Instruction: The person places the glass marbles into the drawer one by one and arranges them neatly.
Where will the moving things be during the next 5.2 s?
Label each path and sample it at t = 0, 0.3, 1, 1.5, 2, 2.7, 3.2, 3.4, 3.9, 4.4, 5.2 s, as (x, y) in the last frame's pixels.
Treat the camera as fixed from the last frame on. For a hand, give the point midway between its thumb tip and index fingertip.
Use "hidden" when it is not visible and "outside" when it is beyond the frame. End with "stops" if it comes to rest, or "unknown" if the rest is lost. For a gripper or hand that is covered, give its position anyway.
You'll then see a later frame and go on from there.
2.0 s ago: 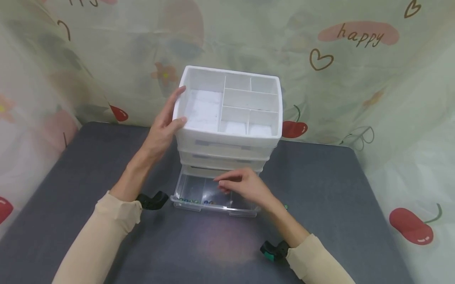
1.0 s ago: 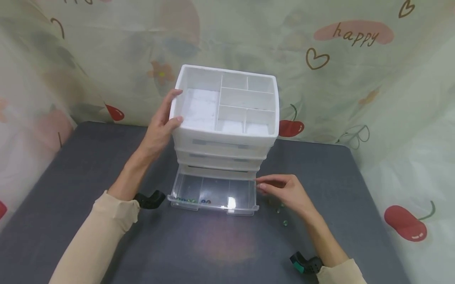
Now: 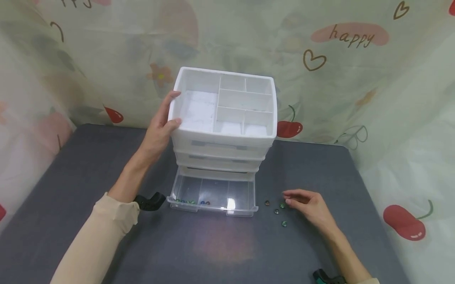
green glass marble: (282, 206) (282, 206) (282, 206) (282, 204) (285, 200) (274, 192) (261, 188) (255, 186) (239, 182) (225, 178) (211, 184)
right hand: (283, 195) (283, 199) (279, 203) (279, 200) (282, 197) (272, 191) (258, 187) (252, 186) (238, 182) (224, 178) (212, 183)

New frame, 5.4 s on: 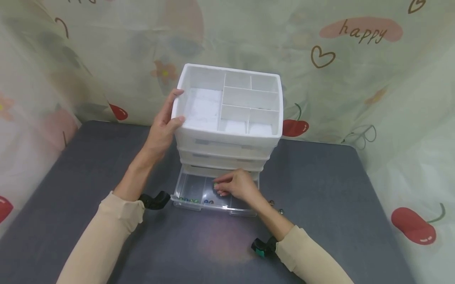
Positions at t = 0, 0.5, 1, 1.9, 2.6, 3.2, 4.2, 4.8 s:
green glass marble: (215, 185) (210, 197) stops
right hand: (215, 184) (215, 185) (215, 182) (250, 182) (273, 191) (284, 205) (284, 220) (284, 217)

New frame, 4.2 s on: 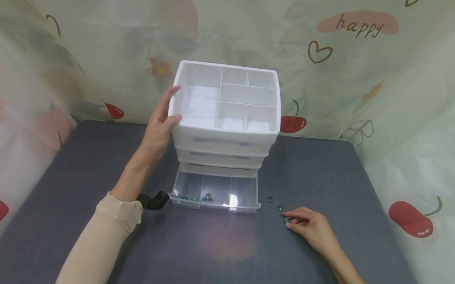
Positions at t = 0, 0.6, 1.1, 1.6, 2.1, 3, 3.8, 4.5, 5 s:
green glass marble: (287, 220) (288, 217) (286, 211) (274, 204) (261, 198) (235, 184) (219, 175) (215, 179) (216, 180)
right hand: (283, 217) (283, 214) (280, 209) (271, 202) (258, 197) (232, 183) (219, 174) (215, 179) (216, 180)

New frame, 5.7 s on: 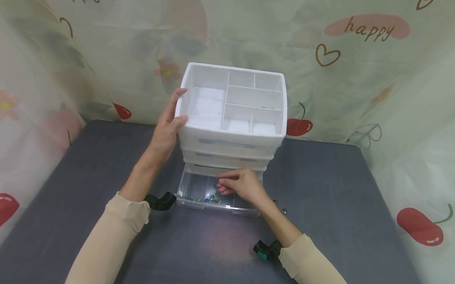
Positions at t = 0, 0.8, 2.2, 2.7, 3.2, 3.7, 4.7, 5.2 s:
dark glass marble: (284, 211) (284, 211) (284, 211) (285, 212) (284, 208) (285, 202) (268, 187) (257, 181)
right hand: (219, 178) (247, 176) (284, 200) (283, 207) (281, 204) (281, 199) (266, 186) (254, 182)

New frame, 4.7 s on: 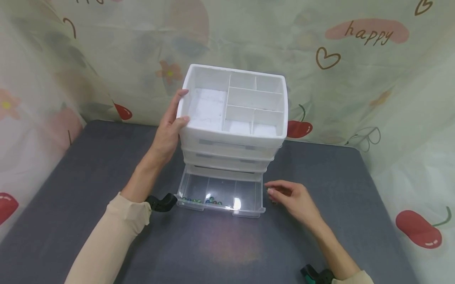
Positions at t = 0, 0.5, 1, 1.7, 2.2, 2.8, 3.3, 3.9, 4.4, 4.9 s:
dark glass marble: (269, 188) (258, 182) (242, 179) (227, 175) (221, 178) (222, 181) (218, 202) stops
right hand: (266, 187) (255, 183) (240, 180) (227, 176) (221, 179) (222, 181) (221, 180) (227, 176) (242, 177) (255, 177)

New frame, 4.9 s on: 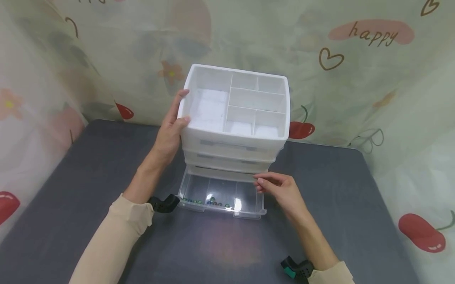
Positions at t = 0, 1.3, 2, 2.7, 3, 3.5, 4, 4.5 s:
amber glass marble: (276, 205) (276, 205) (270, 200) (269, 196) (268, 192) (266, 187) (262, 181) (252, 177)
right hand: (256, 178) (279, 198) (270, 198) (266, 194) (266, 191) (265, 187) (260, 181) (251, 177)

